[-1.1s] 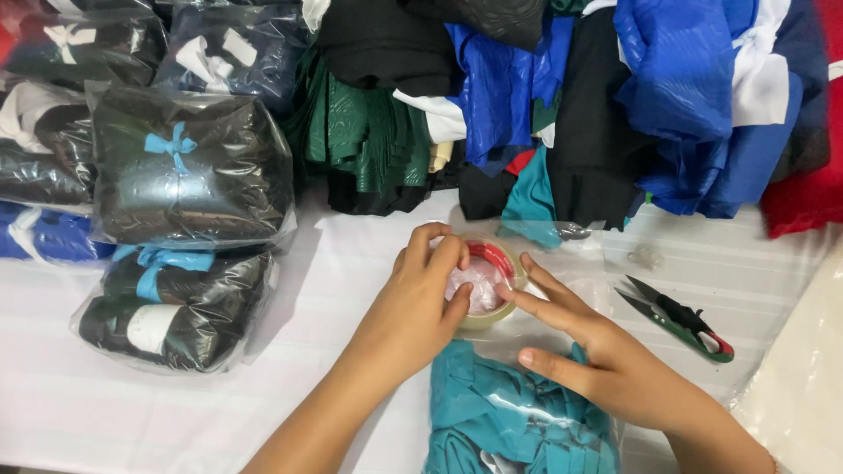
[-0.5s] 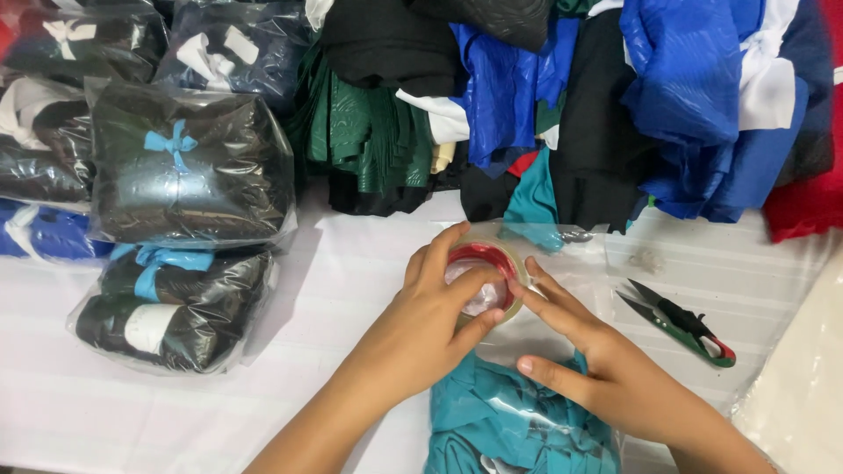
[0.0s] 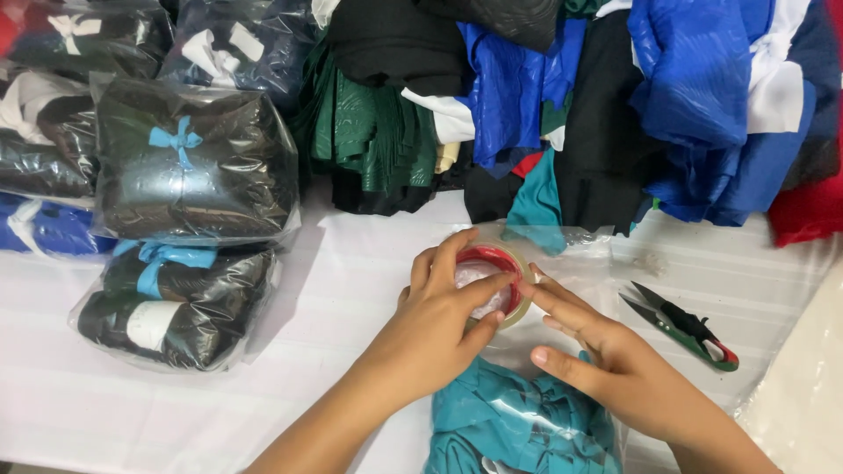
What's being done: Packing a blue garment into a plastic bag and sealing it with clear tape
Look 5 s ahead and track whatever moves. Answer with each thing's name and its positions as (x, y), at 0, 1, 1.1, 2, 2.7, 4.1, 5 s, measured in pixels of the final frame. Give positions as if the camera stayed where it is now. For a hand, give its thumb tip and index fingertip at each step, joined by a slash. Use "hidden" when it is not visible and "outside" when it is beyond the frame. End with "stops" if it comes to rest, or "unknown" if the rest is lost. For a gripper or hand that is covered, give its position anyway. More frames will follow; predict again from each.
clear tape roll with red core: (489, 284) (501, 286) (501, 286) (505, 289) (449, 263) (448, 261) (401, 238)
left hand: (495, 318)/(517, 283) (507, 321)/(531, 289) (508, 322)/(531, 290) (537, 348)/(528, 293) (455, 319)/(444, 267) (456, 321)/(473, 274) (415, 291)/(402, 243)
right hand: (532, 355)/(512, 281) (551, 363)/(534, 283) (547, 363)/(534, 280) (567, 347)/(600, 254) (597, 305)/(595, 249) (521, 242)/(515, 243) (609, 280)/(620, 251)

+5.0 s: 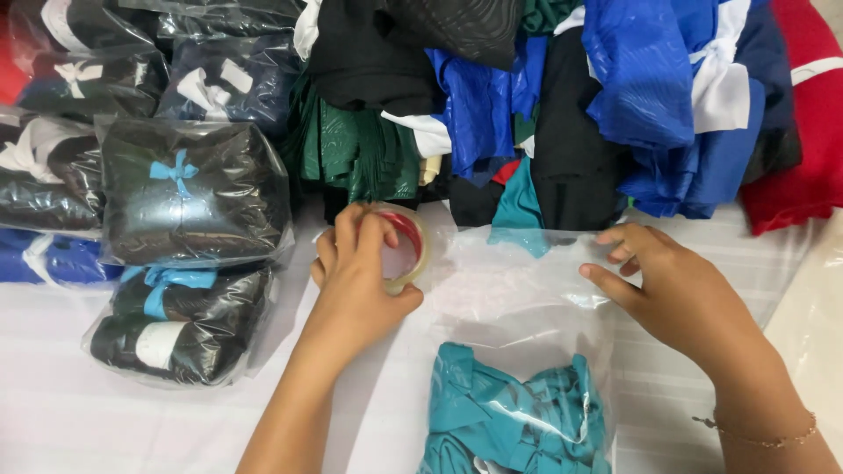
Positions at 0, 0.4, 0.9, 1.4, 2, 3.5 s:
clear tape roll with red core: (390, 246) (378, 247) (379, 283) (368, 280) stops
clear plastic bag with teal garment: (518, 374) (518, 374) (518, 376) (521, 374) (535, 369) (535, 367)
left hand: (406, 296)/(391, 251) (392, 293)/(373, 248) (403, 331)/(358, 261) (465, 258)/(469, 221) (459, 248)/(515, 243) (485, 245)/(493, 232)
right hand: (590, 275)/(601, 247) (577, 270)/(601, 215) (619, 262)/(600, 255) (634, 253)/(611, 239) (652, 258)/(628, 259) (628, 253)/(618, 231)

